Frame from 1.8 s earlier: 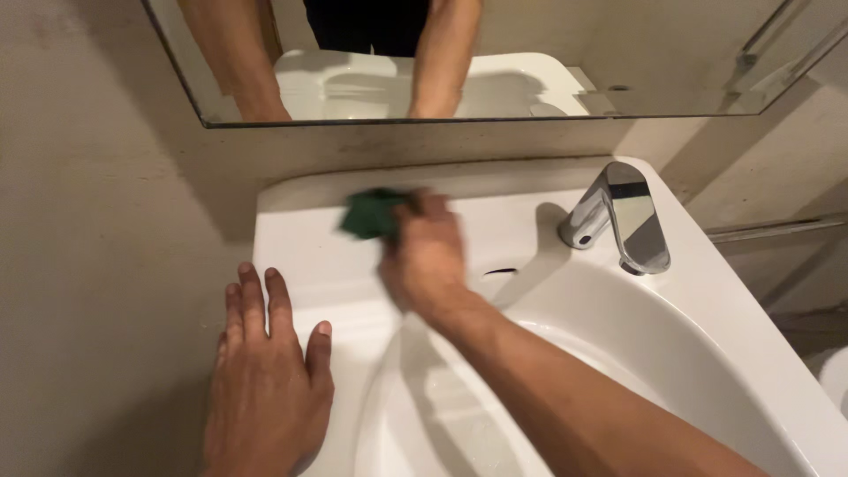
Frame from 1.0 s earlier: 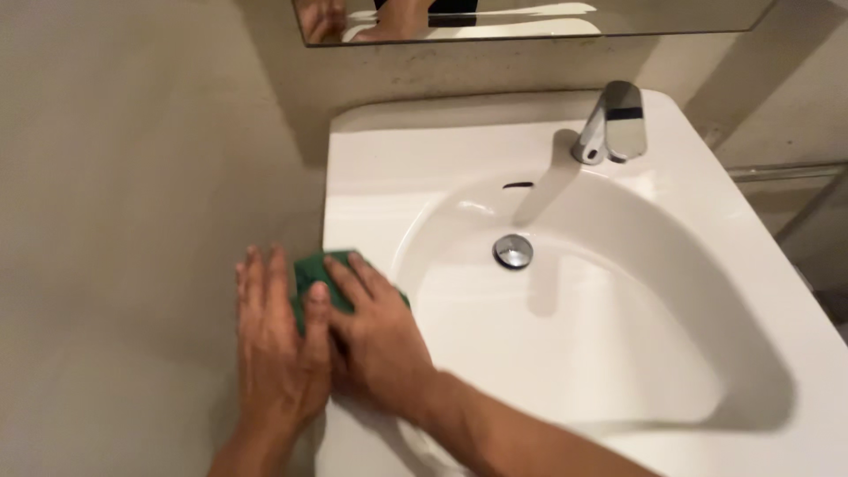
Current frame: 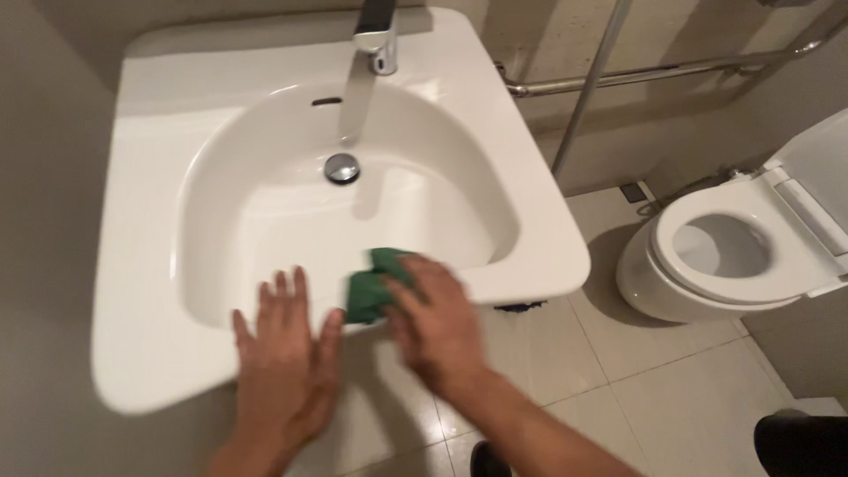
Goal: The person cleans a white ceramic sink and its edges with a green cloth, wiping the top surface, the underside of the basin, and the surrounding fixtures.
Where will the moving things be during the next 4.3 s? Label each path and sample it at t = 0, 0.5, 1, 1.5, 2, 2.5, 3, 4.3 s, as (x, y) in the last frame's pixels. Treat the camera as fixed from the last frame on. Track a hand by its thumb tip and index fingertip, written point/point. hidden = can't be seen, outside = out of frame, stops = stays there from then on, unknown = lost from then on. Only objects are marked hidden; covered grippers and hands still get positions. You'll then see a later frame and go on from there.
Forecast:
green cloth: (379, 284) (528, 177) (526, 159) (472, 62) (473, 74) (488, 66) (481, 246) (315, 285)
left hand: (338, 315)/(292, 269) (541, 222)/(493, 189) (526, 141)/(490, 123) (498, 77)/(468, 59) (494, 68)/(450, 50) (507, 77)/(458, 50) (470, 264)/(424, 219) (250, 312)/(211, 267)
right hand: (386, 311)/(384, 276) (526, 194)/(530, 167) (519, 183)/(519, 150) (462, 79)/(468, 60) (470, 93)/(474, 65) (486, 83)/(491, 59) (478, 273)/(477, 246) (335, 325)/(326, 283)

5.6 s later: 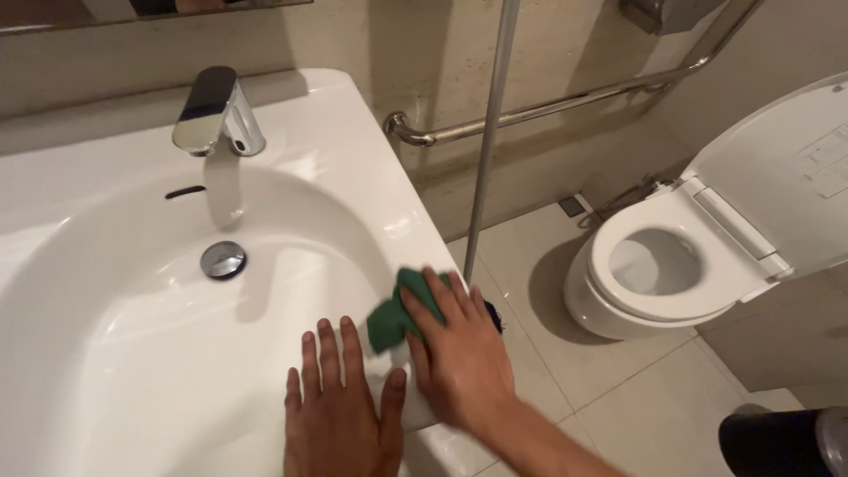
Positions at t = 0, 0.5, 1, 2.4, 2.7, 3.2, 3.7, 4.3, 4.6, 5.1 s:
green cloth: (408, 309) (273, 403) (269, 433) outside outside outside outside outside outside outside
left hand: (396, 370)/(340, 314) outside/(125, 446) outside outside outside outside outside outside outside outside
right hand: (412, 336)/(406, 292) (270, 444)/(276, 402) (272, 450)/(280, 428) outside outside outside outside outside outside outside

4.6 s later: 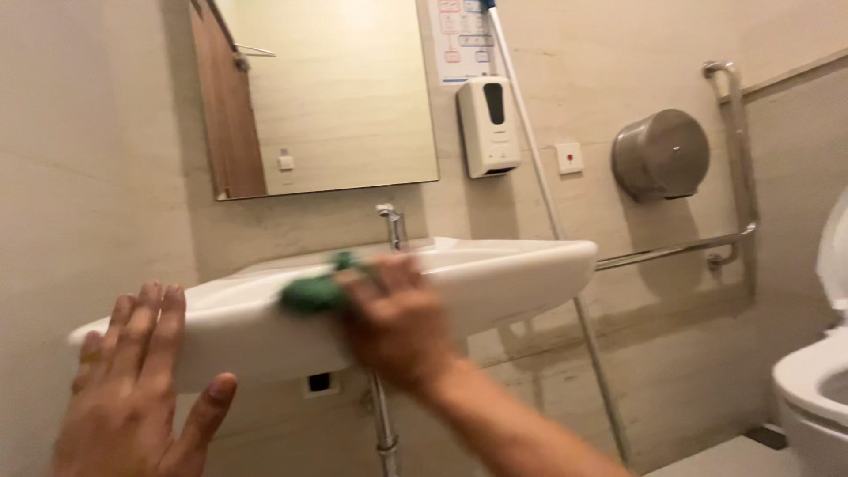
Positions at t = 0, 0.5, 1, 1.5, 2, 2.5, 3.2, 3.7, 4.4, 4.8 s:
green cloth: (322, 289) (191, 302) (459, 259) (452, 268) (418, 315) (386, 331) (428, 323) (337, 337) (332, 350) (430, 322)
left hand: (225, 372)/(162, 291) (185, 345)/(125, 268) (246, 366)/(168, 293) (235, 360)/(150, 310) (111, 378)/(217, 347) (142, 400)/(220, 378) (193, 355)/(235, 337) (106, 412)/(209, 403) (130, 376)/(194, 362) (55, 392)/(188, 351)
right hand: (328, 306)/(338, 275) (214, 335)/(220, 276) (431, 277)/(487, 238) (427, 256)/(396, 259) (397, 306)/(366, 293) (412, 299)/(374, 289) (444, 289)/(415, 276) (360, 307)/(316, 305) (371, 311)/(337, 305) (451, 284)/(422, 260)

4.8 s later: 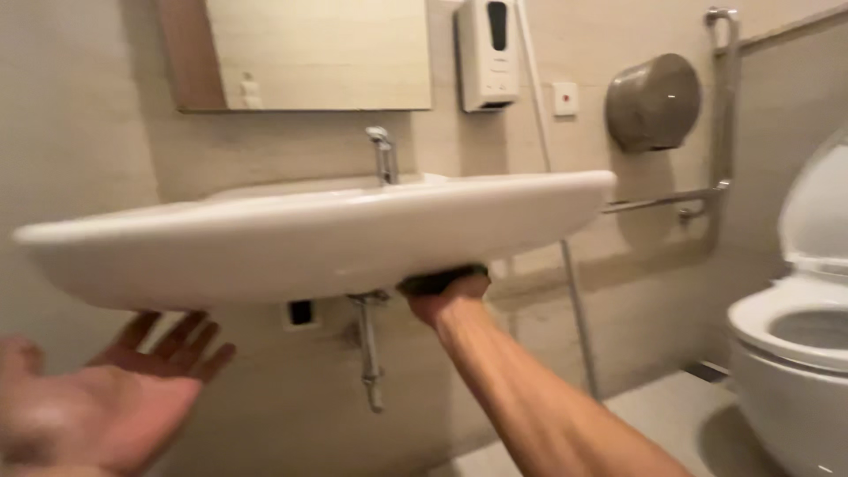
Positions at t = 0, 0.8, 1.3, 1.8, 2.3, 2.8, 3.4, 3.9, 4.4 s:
green cloth: (443, 278) (451, 252) (340, 225) (21, 216) outside (120, 244) (126, 246) (144, 252) (134, 264)
left hand: (0, 340)/(168, 297) outside/(54, 311) (57, 251)/(94, 240) outside outside (60, 239)/(116, 215) (112, 229)/(142, 207) (125, 232)/(150, 207) (113, 247)/(149, 226)
right hand: (469, 239)/(438, 209) (470, 202)/(433, 198) (322, 278)/(314, 203) (19, 267)/outside outside (57, 224)/(134, 203) (61, 250)/(110, 221) (77, 245)/(110, 216) (90, 261)/(132, 223)

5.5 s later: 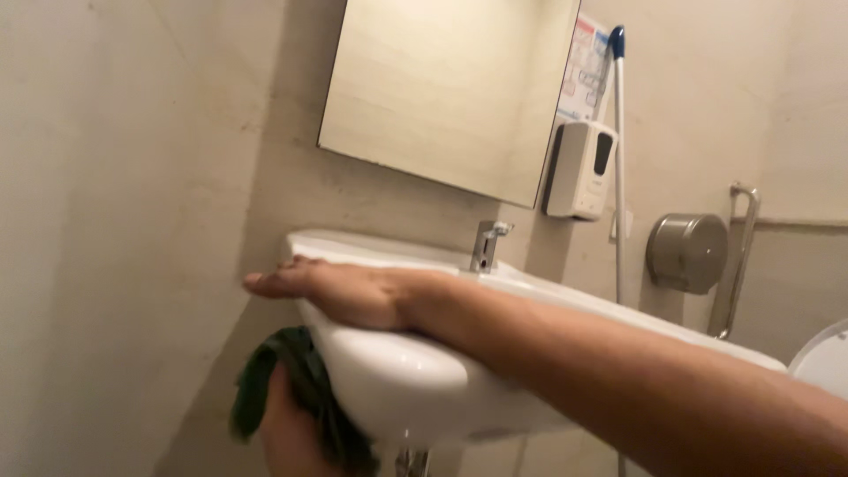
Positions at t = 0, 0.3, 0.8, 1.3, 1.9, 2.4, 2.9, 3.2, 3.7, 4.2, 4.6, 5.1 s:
green cloth: (298, 378) (257, 283) (257, 304) (254, 330) (279, 347) (612, 364) (769, 373) (735, 367) (789, 371) (814, 384) (775, 381) (747, 352)
left hand: (280, 340)/(315, 307) (265, 252)/(309, 235) (268, 267)/(314, 250) (263, 284)/(301, 261) (321, 335)/(311, 303) (722, 428)/(724, 320) (714, 471)/(738, 341) (629, 314)/(598, 255) (685, 356)/(592, 313) (694, 331)/(582, 350) (667, 354)/(562, 346) (745, 294)/(613, 271)
right hand: (258, 282)/(262, 277) (255, 278)/(275, 282) (260, 261)/(268, 269) (248, 260)/(263, 258) (295, 173)/(308, 190) outside/(712, 172) (820, 371)/(779, 314) (729, 358)/(699, 345) (782, 325)/(756, 348) (799, 312)/(783, 338) (749, 297)/(744, 329) (717, 327)/(716, 325)

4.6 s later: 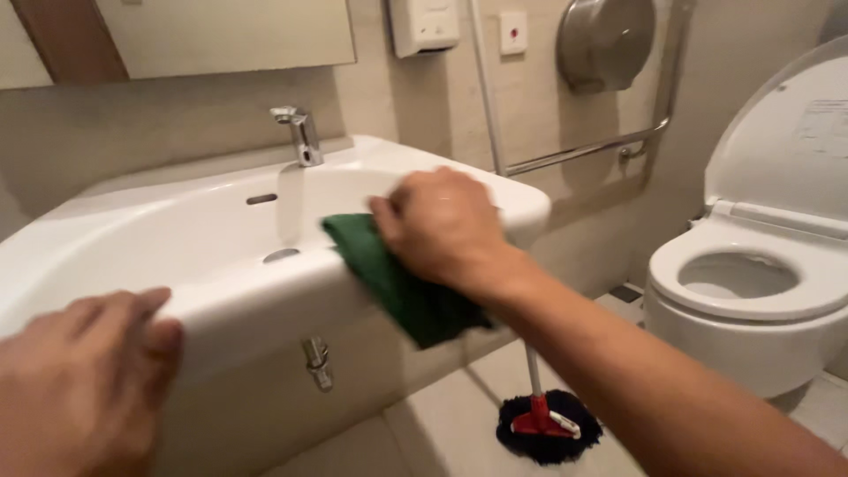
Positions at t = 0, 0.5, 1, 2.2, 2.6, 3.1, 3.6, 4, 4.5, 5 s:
green cloth: (404, 278) (270, 293) (407, 202) (434, 156) (441, 148) (423, 148) (424, 148) (377, 229) (25, 297) (90, 210)
left hand: (172, 321)/(158, 311) (198, 258)/(161, 238) (363, 267)/(306, 244) (466, 164)/(419, 169) (439, 142)/(406, 152) (438, 127)/(407, 136) (452, 169)/(413, 179) (326, 231)/(280, 225) outside (71, 200)/(45, 219)
right hand: (367, 203)/(394, 227) (269, 266)/(276, 262) (402, 220)/(381, 180) (430, 147)/(437, 131) (432, 164)/(440, 141) (425, 158)/(425, 146) (431, 158)/(424, 144) (401, 239)/(378, 219) outside (85, 217)/(84, 213)

